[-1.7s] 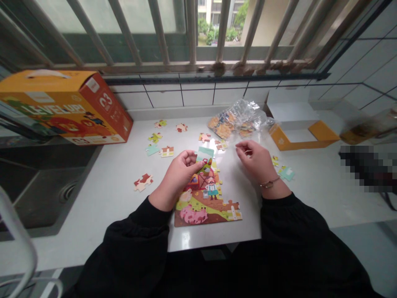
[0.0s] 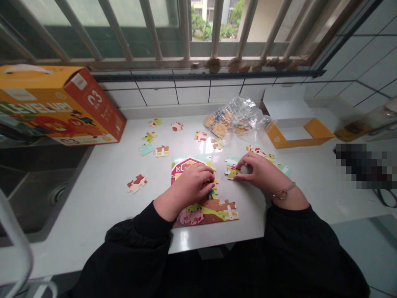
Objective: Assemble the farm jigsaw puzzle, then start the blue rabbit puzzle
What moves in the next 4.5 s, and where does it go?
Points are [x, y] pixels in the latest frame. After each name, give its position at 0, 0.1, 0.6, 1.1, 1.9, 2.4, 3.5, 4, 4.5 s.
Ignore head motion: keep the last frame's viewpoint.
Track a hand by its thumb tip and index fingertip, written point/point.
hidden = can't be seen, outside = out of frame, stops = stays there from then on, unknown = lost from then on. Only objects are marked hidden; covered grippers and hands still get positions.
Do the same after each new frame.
partly assembled farm puzzle: [201, 199] [201, 199] [201, 199] [201, 199] [201, 199] [193, 192] [184, 193] [184, 192] [182, 195]
left hand: [214, 185]/[215, 185] [213, 185]/[215, 185] [213, 185]/[215, 185] [230, 193]/[237, 179] [233, 196]/[237, 177] [233, 197]/[236, 178] [206, 186]/[208, 182] [204, 186]/[205, 182] [176, 161]/[178, 153]
right hand: [234, 176]/[238, 170] [234, 175]/[238, 170] [233, 168]/[237, 164] [235, 163]/[232, 162] [235, 164]/[230, 162] [237, 164]/[231, 162] [236, 163]/[232, 160] stops

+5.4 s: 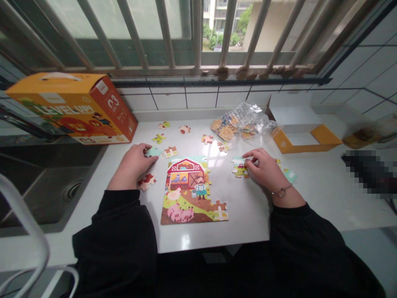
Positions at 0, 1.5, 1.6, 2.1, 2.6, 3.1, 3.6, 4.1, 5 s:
mint sky puzzle piece: [153, 152] [222, 154] [225, 152] [229, 159] [232, 162] [233, 161] [234, 160] [228, 160] [228, 160]
mint sky puzzle piece with cloud: [290, 176] [290, 176] [290, 176] [290, 176] [290, 176] [290, 176] [289, 175] [289, 173] [272, 174]
left hand: [155, 156]/[151, 150] [218, 161]/[215, 159] [223, 160]/[220, 157] [225, 163]/[225, 156] [228, 166]/[231, 166] [228, 167]/[234, 167] [227, 169]/[235, 167] [192, 148]/[195, 145] [200, 163]/[202, 164]
right hand: [247, 161]/[243, 159] [244, 161]/[240, 159] [244, 161]/[240, 160] [241, 162]/[238, 162] [241, 163]/[237, 161] [240, 163]/[237, 161] [274, 159]/[280, 159] [288, 178]/[294, 180] [270, 180]/[274, 174]

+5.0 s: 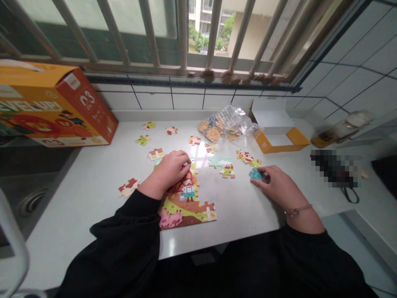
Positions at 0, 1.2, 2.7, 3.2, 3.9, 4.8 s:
mint sky puzzle piece with cloud: [256, 174] [201, 162] stops
left hand: [188, 165]/[190, 167] [189, 167]/[190, 166] [194, 170]/[198, 163] [196, 173]/[200, 168] [196, 173]/[200, 167] [194, 175]/[198, 165]
right hand: [254, 179]/[257, 173] [201, 163]/[201, 154] [216, 167]/[214, 157] [218, 167]/[211, 158] [211, 165]/[207, 159] [220, 155]/[218, 151]

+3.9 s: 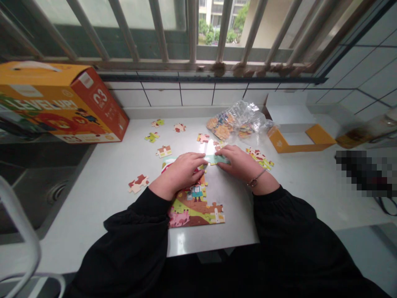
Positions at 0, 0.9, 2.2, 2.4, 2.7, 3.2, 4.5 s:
brown puzzle piece with white fence: [164, 151] [164, 151] [164, 151] [163, 151] [169, 148] [209, 173] [229, 209]
left hand: [203, 171]/[208, 165] [201, 173]/[206, 163] [166, 154]/[162, 150] [166, 155]/[161, 151] [168, 150]/[164, 146] [207, 174]/[204, 170] [197, 171]/[195, 174]
right hand: [219, 164]/[215, 157] [228, 153]/[227, 149] [247, 155]/[252, 153] [247, 156]/[252, 155] [246, 157]/[253, 150] [217, 182]/[213, 162] [238, 216]/[228, 214]

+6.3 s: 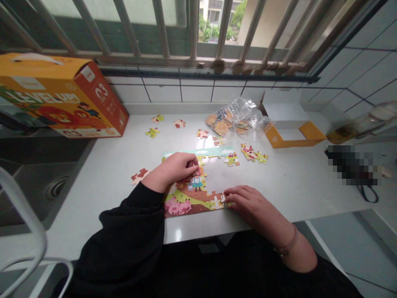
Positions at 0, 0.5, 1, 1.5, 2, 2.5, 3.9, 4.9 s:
brown puzzle piece with white fence: [226, 199] [226, 198] [236, 197] [258, 177] hidden hidden [261, 181] [258, 183]
brown puzzle piece with white fence: [219, 141] [219, 141] [219, 141] [219, 141] [215, 140] [218, 142] [230, 199] [231, 198]
right hand: [232, 204]/[225, 204] [234, 205]/[224, 206] [239, 201]/[232, 198] [253, 176]/[251, 173] [216, 142]/[220, 140] [218, 142]/[220, 144] [228, 197]/[229, 195] [262, 188]/[255, 180]

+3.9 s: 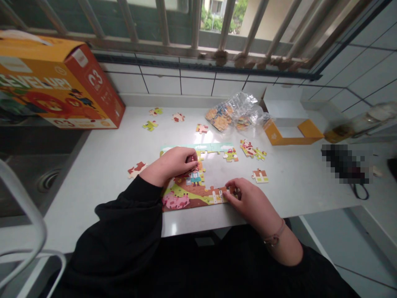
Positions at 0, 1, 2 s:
right hand: [226, 192]/[226, 190] [259, 184]/[252, 176] [252, 228]/[254, 237]

